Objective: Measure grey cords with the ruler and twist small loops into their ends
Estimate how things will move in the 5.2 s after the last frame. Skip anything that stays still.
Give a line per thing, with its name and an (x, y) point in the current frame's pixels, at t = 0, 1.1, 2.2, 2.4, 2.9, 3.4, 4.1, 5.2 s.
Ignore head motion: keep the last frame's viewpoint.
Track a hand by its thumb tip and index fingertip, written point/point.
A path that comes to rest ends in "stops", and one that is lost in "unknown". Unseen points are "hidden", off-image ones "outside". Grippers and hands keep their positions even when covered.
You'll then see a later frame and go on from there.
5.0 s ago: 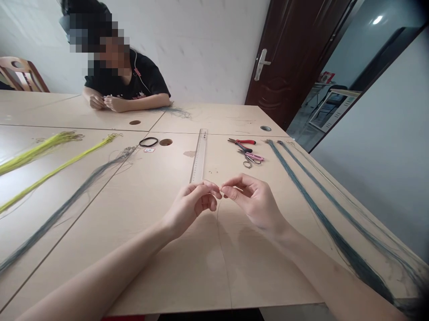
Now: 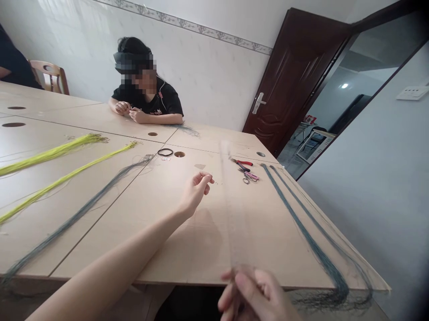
clear plastic ruler: (231, 210) (243, 143) (224, 140) (231, 140) (274, 180) (270, 186) stops
single thin grey cord: hidden (230, 196) (230, 198) (228, 195) (227, 189) stops
left hand: (212, 175)/(211, 182) (230, 198)/(229, 204) (230, 201)/(228, 207) (229, 197)/(226, 204) (227, 190)/(227, 197) (229, 190)/(229, 196) stops
right hand: (235, 269)/(218, 277) (231, 195)/(230, 199) (232, 199)/(233, 204) (233, 197)/(236, 204) (277, 177)/(264, 182) (256, 189)/(255, 186) (252, 196)/(259, 191) (253, 197)/(258, 192)

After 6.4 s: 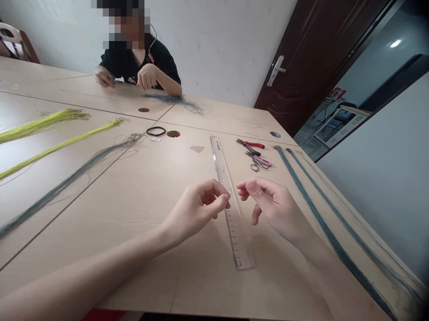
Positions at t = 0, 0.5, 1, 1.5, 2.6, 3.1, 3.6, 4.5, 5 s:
single thin grey cord: (230, 195) (235, 196) (237, 206) (240, 211) (239, 212) stops
left hand: (229, 195)/(228, 204) (236, 199)/(232, 209) (234, 204)/(233, 214) (238, 209)/(237, 218) (233, 213)/(232, 219) stops
right hand: (246, 182)/(238, 191) (241, 197)/(240, 203) (240, 205)/(241, 216) (243, 211)/(246, 221) (244, 209)/(243, 219) (240, 208)/(244, 223) (242, 209)/(245, 223) (242, 212)/(247, 225) (243, 216)/(248, 225)

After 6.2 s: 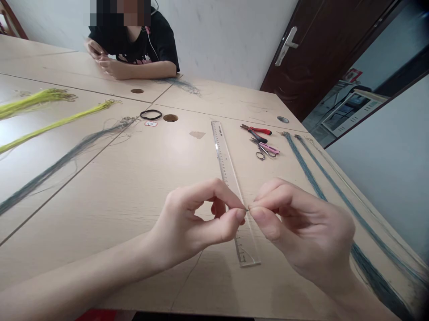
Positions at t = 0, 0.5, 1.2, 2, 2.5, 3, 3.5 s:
single thin grey cord: (247, 210) (247, 209) (247, 209) (247, 209) (244, 203) (240, 198) (234, 192)
left hand: (240, 211)/(239, 219) (239, 210)/(238, 221) (241, 210)/(239, 219) (238, 210)/(239, 220) (232, 204)/(235, 213) (228, 197)/(232, 207) (223, 191)/(225, 202)
right hand: (251, 215)/(258, 226) (251, 214)/(259, 228) (250, 213)/(257, 227) (250, 209)/(255, 223) (250, 201)/(244, 205) (244, 193)/(240, 207) (239, 182)/(237, 200)

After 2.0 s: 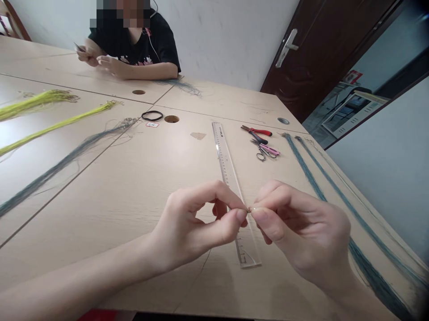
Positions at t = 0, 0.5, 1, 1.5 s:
single thin grey cord: (249, 210) (245, 205) (242, 200) (235, 193)
left hand: (239, 212)/(241, 222) (234, 205)/(237, 214) (229, 198)/(233, 209) (224, 192)/(227, 203)
right hand: (251, 211)/(257, 225) (251, 203)/(245, 206) (245, 195)/(241, 209) (241, 184)/(238, 201)

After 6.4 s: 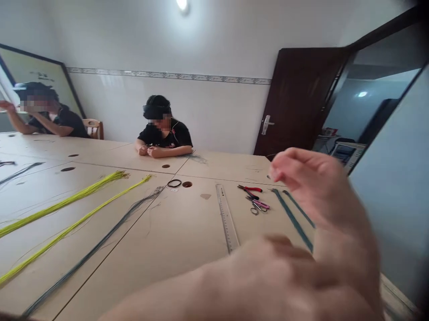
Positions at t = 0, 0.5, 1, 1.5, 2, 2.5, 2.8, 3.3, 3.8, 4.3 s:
single thin grey cord: (271, 177) (258, 186) (247, 186) (251, 200) (249, 200) (252, 202) (237, 197) (241, 197) (242, 196) (241, 190)
right hand: (277, 159)/(280, 175) (258, 168)/(262, 191) (246, 189)/(254, 205) (250, 189)/(245, 193) (250, 188)/(249, 204) (248, 193)/(252, 207) (243, 190)/(251, 204) (243, 185)/(245, 200) (247, 183)/(241, 195) (241, 188)/(239, 200)

